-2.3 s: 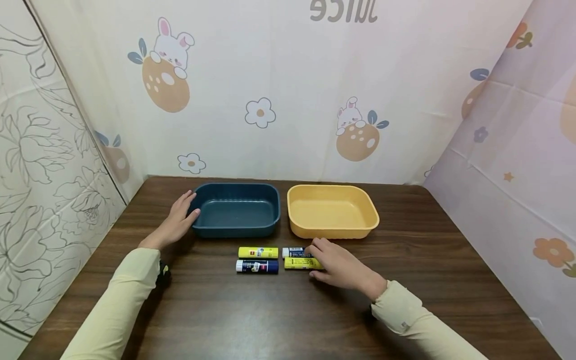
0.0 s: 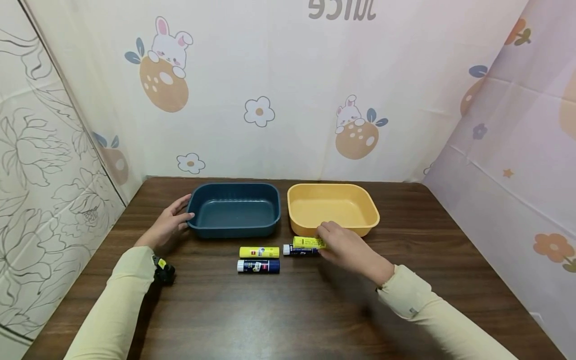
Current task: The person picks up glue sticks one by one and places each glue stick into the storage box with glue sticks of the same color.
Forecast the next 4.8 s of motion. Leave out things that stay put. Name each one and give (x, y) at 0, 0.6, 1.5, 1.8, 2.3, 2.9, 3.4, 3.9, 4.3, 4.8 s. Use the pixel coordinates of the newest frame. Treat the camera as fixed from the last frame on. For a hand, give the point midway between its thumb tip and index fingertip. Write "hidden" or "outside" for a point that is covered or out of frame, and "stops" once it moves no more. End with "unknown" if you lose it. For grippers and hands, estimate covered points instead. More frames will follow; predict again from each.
yellow glue stick: (311, 243) (315, 228) (322, 209) (325, 206) stops
right hand: (328, 247) (333, 230) (337, 212) (340, 209) (341, 209) (341, 213) (343, 212) (344, 207) (334, 218) (312, 246)

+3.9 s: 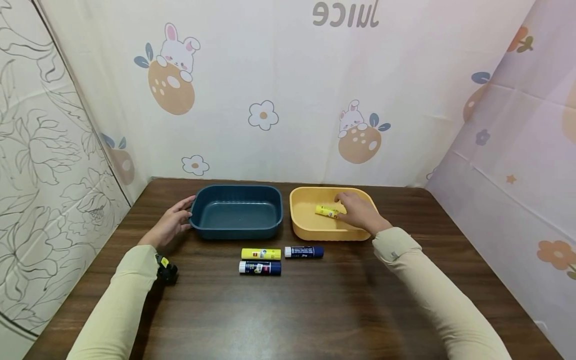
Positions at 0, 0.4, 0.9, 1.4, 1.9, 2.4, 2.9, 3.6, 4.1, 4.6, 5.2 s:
dark blue glue stick: (304, 252) (304, 252) (304, 252) (302, 252) (301, 250) (298, 229) (274, 205) (255, 202) (256, 205) (257, 208) (259, 213)
right hand: (345, 210) (336, 221) (314, 248) (311, 254) (312, 253) (310, 233) (285, 209) (264, 204) (266, 207) (267, 210) (268, 205)

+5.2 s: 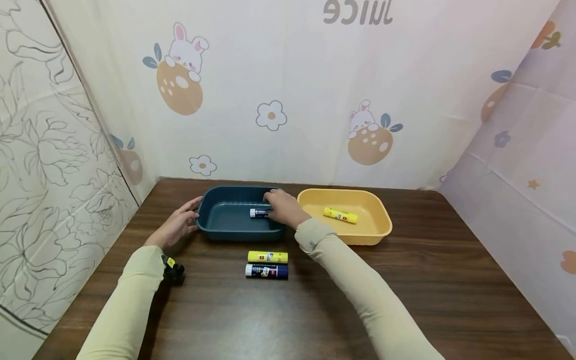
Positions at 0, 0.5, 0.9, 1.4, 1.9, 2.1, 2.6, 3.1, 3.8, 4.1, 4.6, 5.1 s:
dark blue glue stick: (266, 271) (266, 271) (266, 271) (266, 271) (266, 271) (266, 271) (264, 270) (264, 270) (263, 264) (263, 255) (264, 238) (259, 219)
right hand: (275, 208) (289, 215) (290, 244) (281, 269) (277, 274) (278, 274) (276, 272) (276, 270) (274, 266) (276, 255) (277, 239) (271, 220)

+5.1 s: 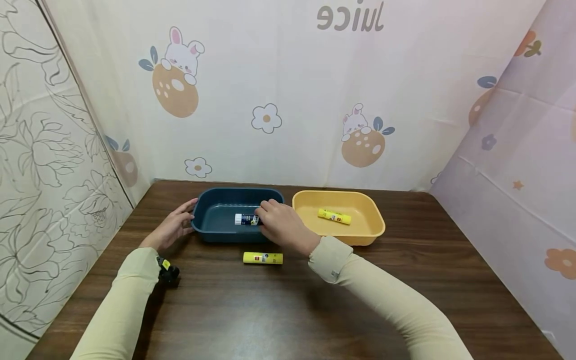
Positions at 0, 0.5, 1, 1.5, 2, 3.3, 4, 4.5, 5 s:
dark blue glue stick: (254, 220) (255, 209) (256, 208) (254, 207) (254, 208) (261, 207) stops
right hand: (266, 220) (267, 209) (268, 207) (266, 206) (267, 207) (271, 201) (277, 226) (281, 257) (277, 263)

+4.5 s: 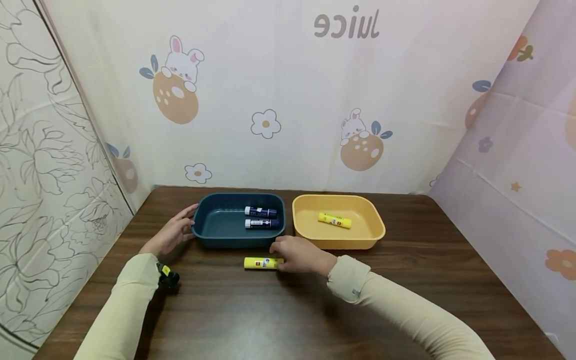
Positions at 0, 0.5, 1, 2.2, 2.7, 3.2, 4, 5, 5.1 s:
yellow glue stick: (264, 263) (264, 263) (263, 264) (272, 251) (294, 237) (316, 216) (318, 213) (316, 221) (315, 221)
right hand: (282, 262) (277, 268) (278, 267) (288, 254) (311, 242) (332, 221) (333, 217) (332, 225) (331, 225)

